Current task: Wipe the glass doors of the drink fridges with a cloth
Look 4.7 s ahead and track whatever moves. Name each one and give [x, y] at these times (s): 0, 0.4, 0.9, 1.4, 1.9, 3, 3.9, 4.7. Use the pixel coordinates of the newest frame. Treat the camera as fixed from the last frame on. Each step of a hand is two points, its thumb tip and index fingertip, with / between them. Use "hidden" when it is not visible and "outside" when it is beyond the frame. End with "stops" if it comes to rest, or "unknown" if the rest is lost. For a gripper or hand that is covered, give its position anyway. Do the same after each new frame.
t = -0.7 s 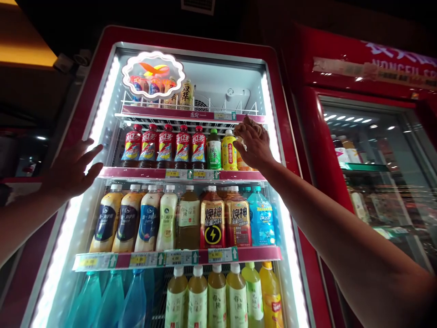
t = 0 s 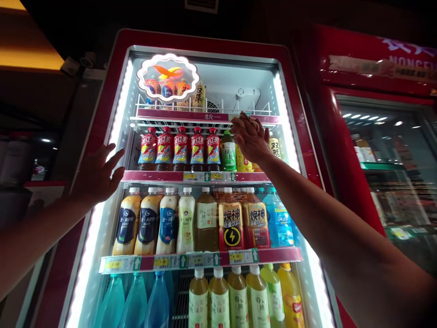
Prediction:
tan cleaning cloth: [246, 125] [235, 124] [209, 128] [187, 128] [170, 124] [115, 132] [117, 142] [161, 132]
left hand: [124, 168]/[125, 151] [124, 167]/[124, 151] [124, 168]/[126, 151] [123, 169]/[123, 149] [118, 171]/[120, 151] [113, 170]/[106, 147] [94, 169]/[90, 142] [115, 171]/[117, 154]
right hand: [232, 138]/[230, 124] [222, 136]/[221, 122] [200, 141]/[196, 129] [180, 137]/[177, 122] [160, 133]/[160, 123] [120, 138]/[103, 116] [116, 153]/[106, 146] [153, 143]/[147, 133]

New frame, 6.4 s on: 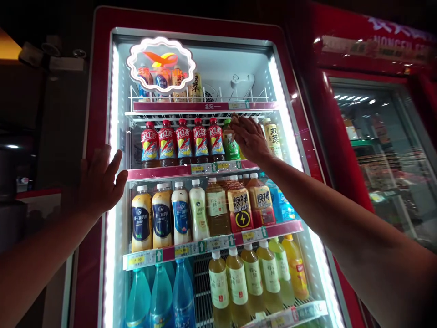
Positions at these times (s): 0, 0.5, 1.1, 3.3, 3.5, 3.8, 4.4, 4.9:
tan cleaning cloth: [238, 128] [246, 137] [274, 126] [281, 147] [267, 153] [258, 156] [246, 149] [229, 153]
right hand: [236, 136]/[230, 127] [249, 142]/[239, 135] [274, 135]/[269, 124] [279, 155]/[271, 146] [270, 158]/[262, 146] [259, 162]/[253, 150] [244, 158]/[240, 140] [230, 160]/[223, 144]

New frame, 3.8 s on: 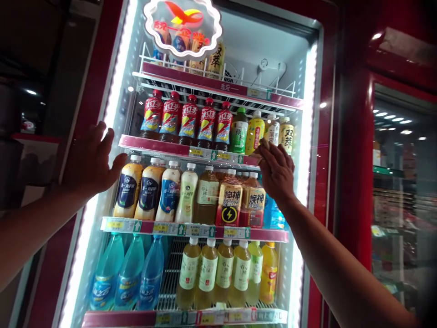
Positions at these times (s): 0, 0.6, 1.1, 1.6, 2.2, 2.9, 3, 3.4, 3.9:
tan cleaning cloth: [264, 153] [253, 142] [233, 142] [209, 147] [199, 138] [168, 128] [159, 133] [133, 135] [111, 133]
right hand: [263, 161]/[260, 145] [248, 151]/[249, 131] [232, 150]/[229, 130] [210, 153]/[204, 134] [195, 144]/[190, 127] [163, 136]/[159, 120] [157, 137]/[151, 122] [132, 136]/[127, 123] [108, 136]/[97, 125]

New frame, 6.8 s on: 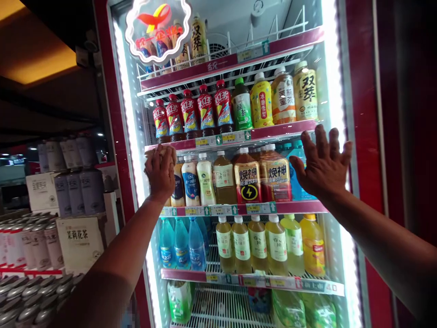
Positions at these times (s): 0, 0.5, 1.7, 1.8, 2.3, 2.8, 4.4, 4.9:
tan cleaning cloth: [160, 157] [172, 149] [227, 134] [243, 142] [263, 133] [280, 126] [329, 156] [297, 151]
left hand: [172, 163]/[172, 148] [187, 158]/[188, 143] [237, 148]/[247, 135] [248, 153]/[260, 144] [269, 145]/[282, 137] [285, 138]/[303, 130] [330, 171]/[348, 165] [305, 172]/[325, 161]
right hand: [292, 156]/[303, 131] [291, 157]/[303, 131] [301, 156]/[320, 126] [301, 156]/[319, 127] [311, 152]/[308, 131] [342, 139]/[331, 120] unknown

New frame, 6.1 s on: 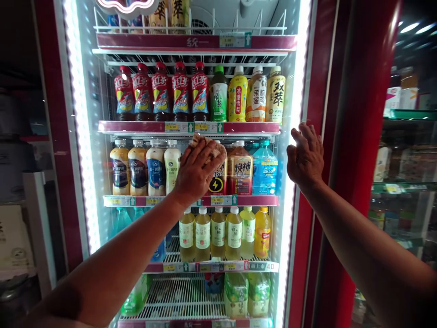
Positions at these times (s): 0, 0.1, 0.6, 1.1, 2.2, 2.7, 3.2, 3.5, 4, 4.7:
tan cleaning cloth: [206, 150] [209, 157] [170, 139] [162, 159] [98, 158] [93, 165] [93, 155] [114, 161] [124, 154] [165, 167]
left hand: [215, 169]/[228, 156] [210, 174]/[225, 161] [181, 160]/[190, 144] [166, 173]/[176, 158] [110, 172]/[112, 154] [106, 181]/[107, 165] [110, 175]/[113, 160] [122, 176]/[132, 163] [134, 172]/[143, 159] [166, 180]/[179, 170]

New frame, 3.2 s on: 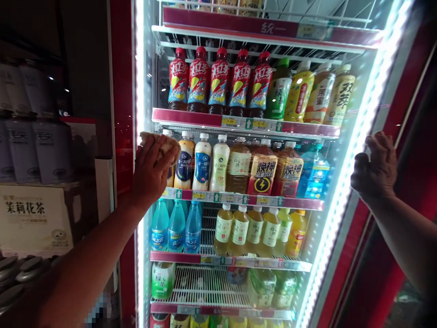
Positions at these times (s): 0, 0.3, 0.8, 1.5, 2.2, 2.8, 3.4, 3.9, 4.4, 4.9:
tan cleaning cloth: [160, 146] [178, 154] [189, 148] [229, 164] [260, 172] [280, 157] [311, 173] [336, 173] [354, 175] [348, 178]
left hand: [170, 168]/[182, 153] [183, 170]/[196, 158] [196, 167]/[209, 154] [229, 178]/[247, 169] [256, 183]/[277, 174] [281, 178]/[305, 160] [312, 188]/[334, 181] [330, 185]/[355, 175] [343, 182]/[373, 156] [232, 207]/[234, 188]
right hand: [355, 154]/[363, 136] [353, 158]/[366, 135] [354, 157]/[365, 136] [352, 154]/[361, 137] [356, 157]/[362, 138] [366, 155]/[362, 138] [374, 156]/[361, 139] [388, 160]/[365, 140] [340, 184]/[336, 161] [333, 189]/[343, 178]

